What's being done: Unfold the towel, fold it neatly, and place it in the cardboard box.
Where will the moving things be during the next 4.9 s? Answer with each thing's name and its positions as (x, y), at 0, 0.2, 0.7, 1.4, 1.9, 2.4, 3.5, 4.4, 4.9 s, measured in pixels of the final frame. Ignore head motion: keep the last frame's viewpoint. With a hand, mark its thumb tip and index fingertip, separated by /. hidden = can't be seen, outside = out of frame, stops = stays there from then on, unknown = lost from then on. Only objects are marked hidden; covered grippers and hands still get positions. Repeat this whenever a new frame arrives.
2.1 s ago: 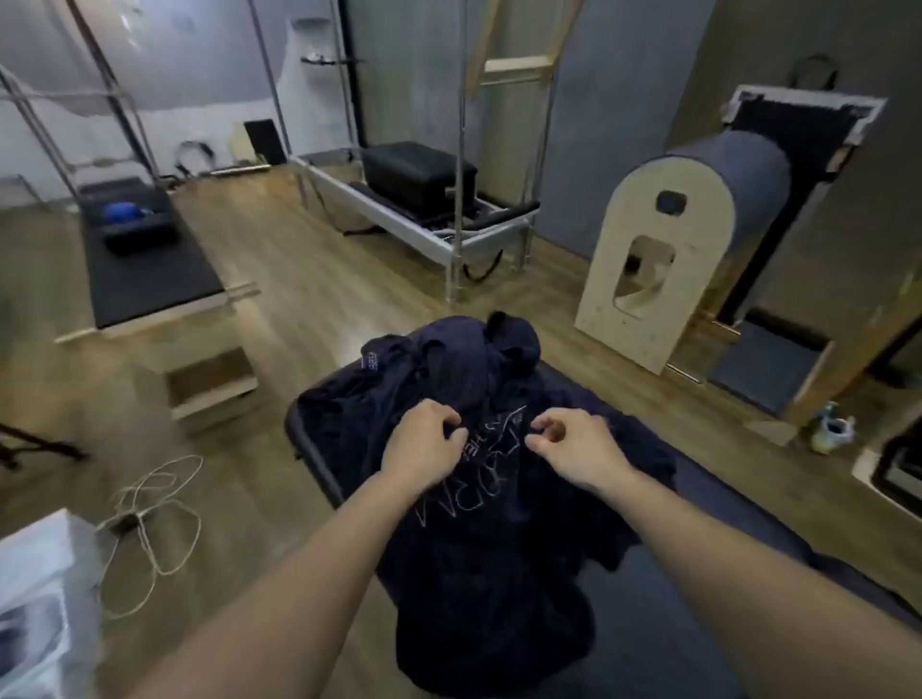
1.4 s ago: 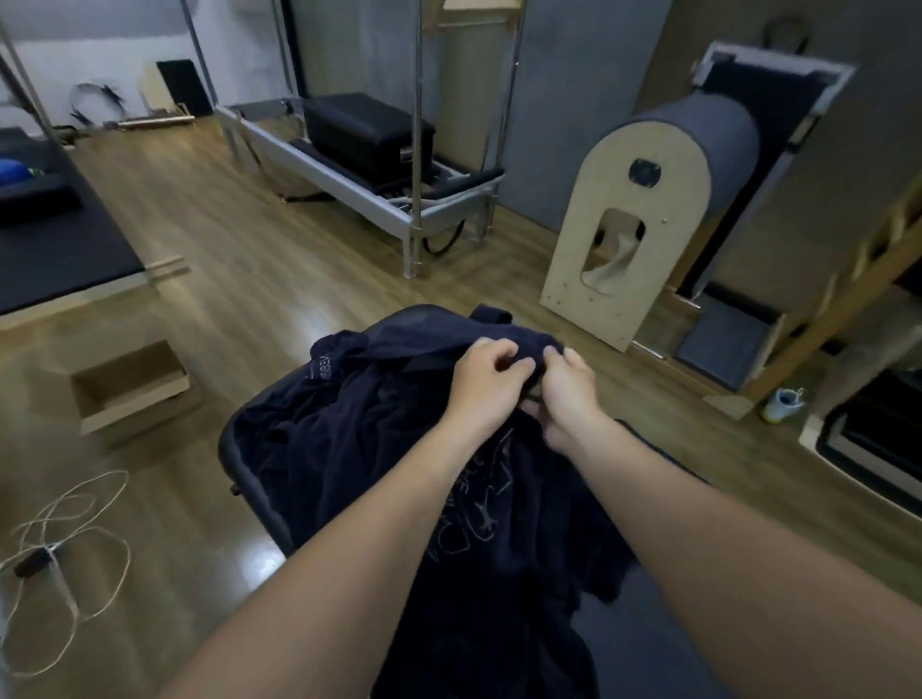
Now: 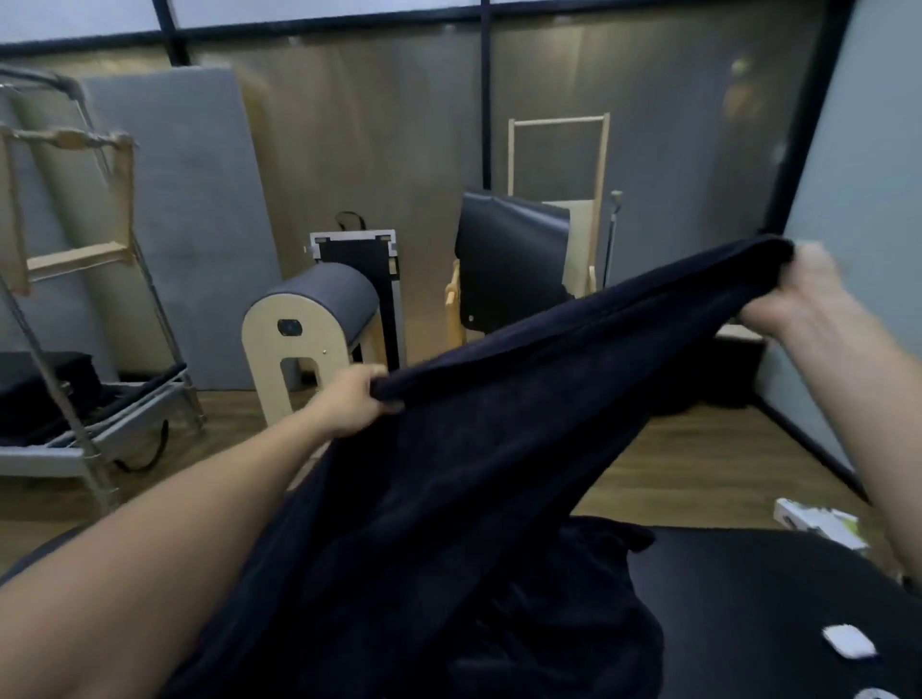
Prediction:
dark navy towel: (447, 497) (491, 398) (388, 599) (343, 625) (360, 651) (341, 584) (372, 497) (427, 647) (395, 664)
left hand: (398, 406)/(397, 400) (421, 160)/(401, 154) (304, 575)/(311, 561) outside/(370, 648) (227, 610)/(253, 589) (421, 569)/(402, 584) (384, 349)/(381, 330) (230, 637)/(237, 618) (379, 591)/(398, 588)
right hand: (736, 236)/(737, 238) (780, 262)/(759, 264) (730, 536)/(724, 521) (505, 679)/(503, 672) (686, 674)/(672, 671) (562, 525)/(559, 525) (562, 500)/(556, 490) (674, 669)/(658, 684) (532, 678)/(509, 662)

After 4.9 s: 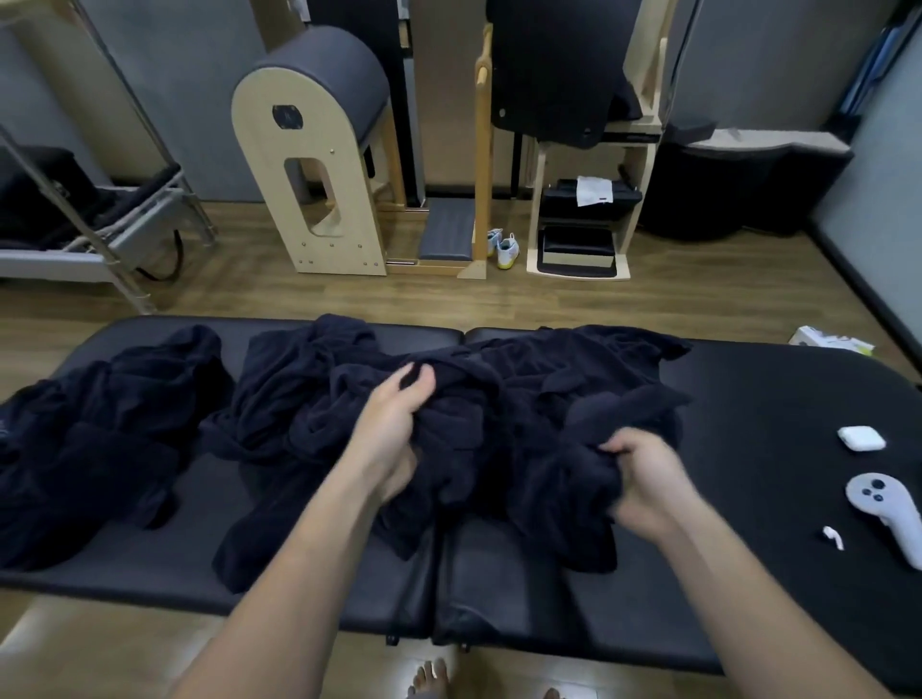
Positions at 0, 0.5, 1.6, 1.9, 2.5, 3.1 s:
dark navy towel: (461, 432) (451, 422) (476, 444) (475, 430) (462, 443) (534, 449)
left hand: (439, 372)/(457, 371) (475, 496)/(445, 520) (429, 399)/(436, 432) (494, 442)/(501, 456) (540, 423)/(569, 418) (595, 280)/(619, 276)
right hand: (589, 450)/(561, 438) (539, 434)/(525, 433) (558, 441)/(555, 434) (564, 414)/(541, 432) (573, 401)/(567, 419) (620, 306)/(641, 281)

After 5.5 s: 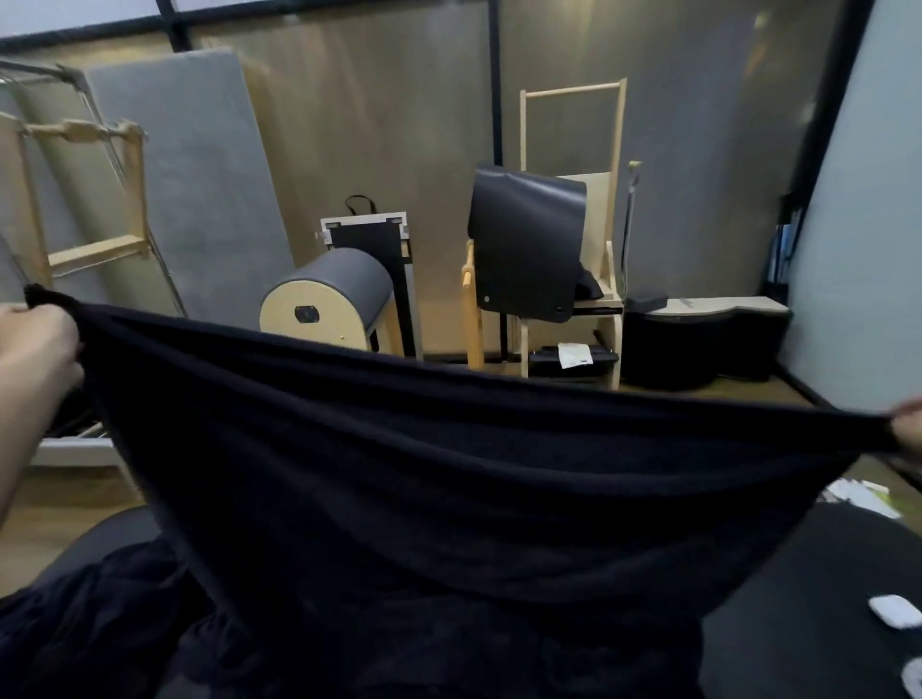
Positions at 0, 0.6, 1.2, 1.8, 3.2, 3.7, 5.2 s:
dark navy towel: hidden hidden (482, 447) (517, 449) (501, 489) (480, 435) (588, 250)

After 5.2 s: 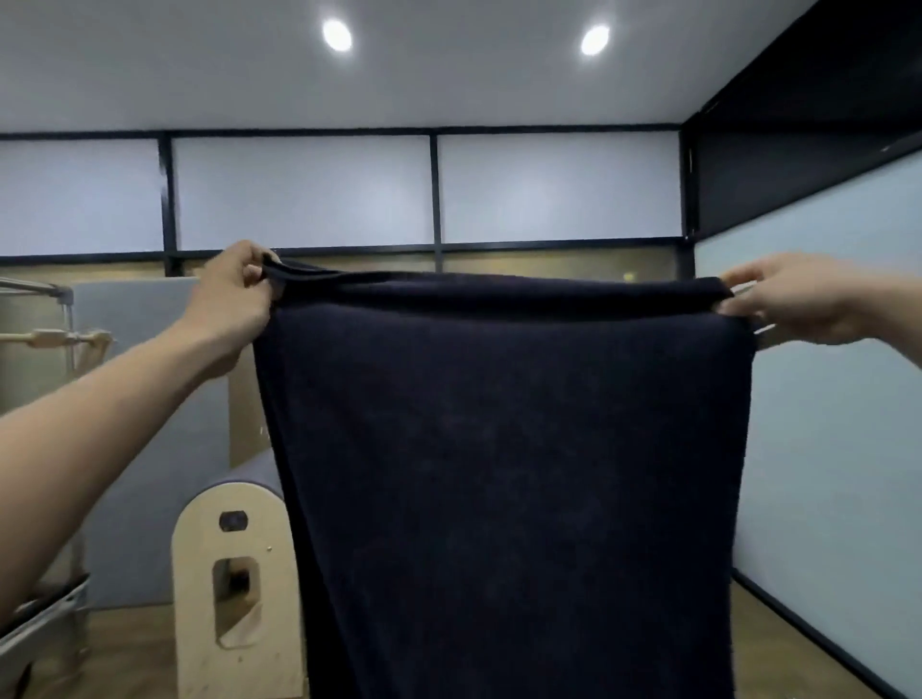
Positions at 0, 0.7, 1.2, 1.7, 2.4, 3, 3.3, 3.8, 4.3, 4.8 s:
dark navy towel: (519, 504) (484, 682) outside outside outside outside outside outside outside outside
left hand: (278, 279)/(287, 272) (337, 433)/(364, 464) (385, 618)/(387, 619) (368, 580)/(357, 588) (518, 585)/(514, 571) (438, 516)/(439, 496) (425, 532)/(428, 516) (412, 582)/(425, 544) (465, 561)/(472, 505) (369, 538)/(405, 482)
right hand: (723, 315)/(700, 312) (639, 456)/(603, 488) (618, 615)/(608, 615) (645, 582)/(637, 581) (822, 519)/(834, 532) (790, 564)/(786, 527) (756, 578)/(747, 540) (722, 626)/(707, 630) (756, 569)/(737, 547) (694, 686)/(646, 649)

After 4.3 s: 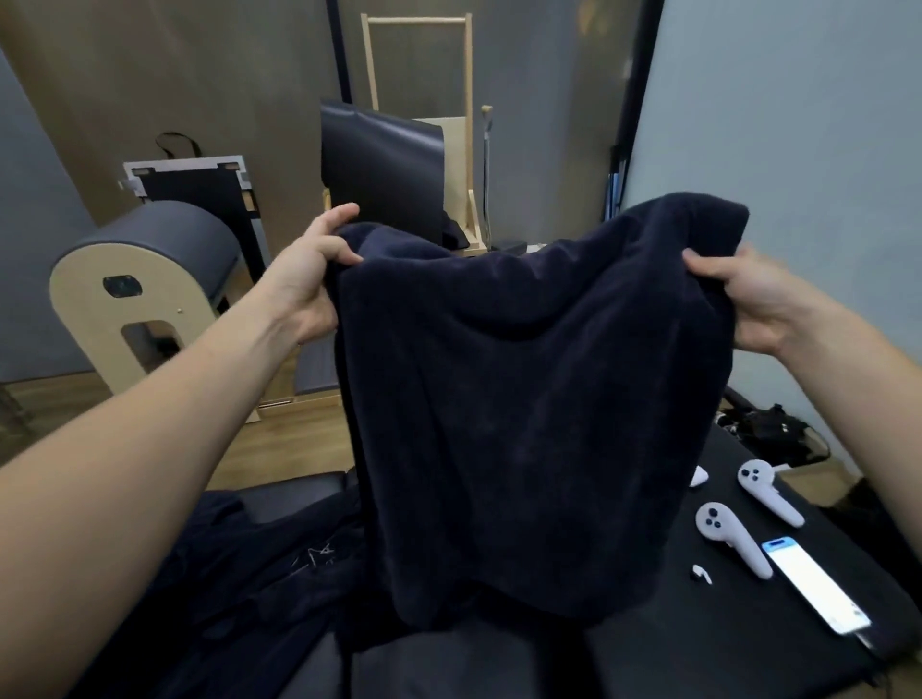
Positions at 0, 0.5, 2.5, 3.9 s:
dark navy towel: (533, 418) (441, 439) (318, 255) (419, 615)
left hand: (358, 270)/(364, 209) (220, 245)/(262, 175) (2, 228)/(50, 221) outside
right hand: (675, 255)/(660, 239) (603, 343)/(555, 319) (570, 253)/(559, 236) (430, 614)/(457, 583)

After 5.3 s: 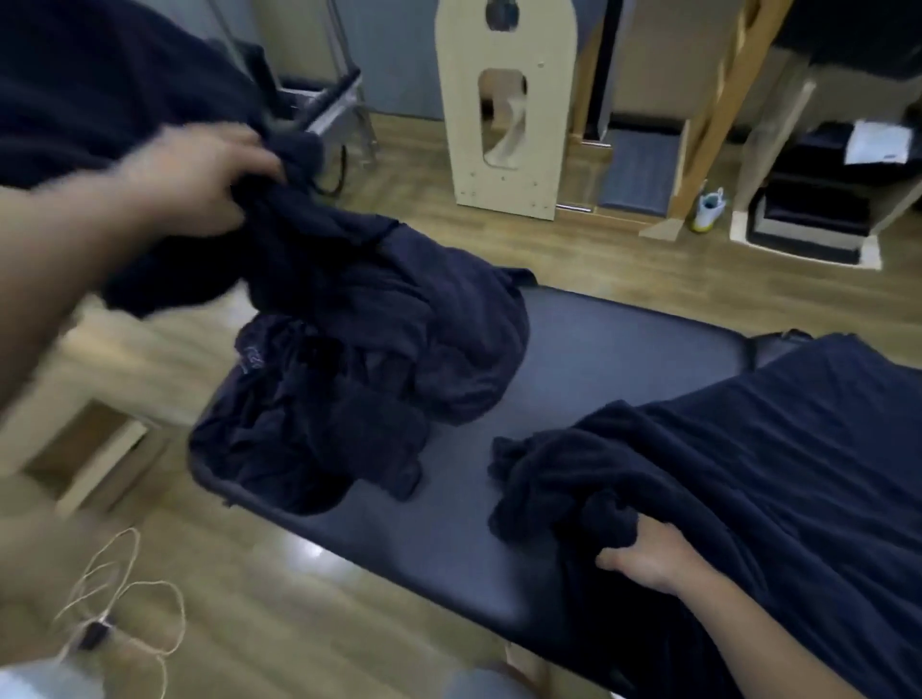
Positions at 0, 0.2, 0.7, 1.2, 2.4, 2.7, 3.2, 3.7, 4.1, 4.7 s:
dark navy towel: (764, 504) (683, 497) (714, 546) (784, 506) (907, 564) (809, 551) (724, 508) (721, 495) (737, 511) (746, 512)
dark navy towel: (281, 231) (363, 346) (358, 383) stops
left hand: (252, 238)/(292, 204) (402, 441)/(424, 414) (589, 565)/(582, 525) (684, 429)/(677, 389) (607, 566)/(582, 540) (554, 667)/(540, 644) (516, 431)/(539, 443) (578, 380)/(583, 404) (553, 361)/(562, 372) (559, 348)/(547, 348)
right hand: (599, 562)/(604, 547) (534, 563)/(527, 536) (776, 486)/(779, 476) outside (862, 681)/(834, 618) (661, 598)/(655, 558) (539, 446)/(587, 409) (535, 447)/(539, 419) (521, 567)/(532, 507) (490, 593)/(502, 515)

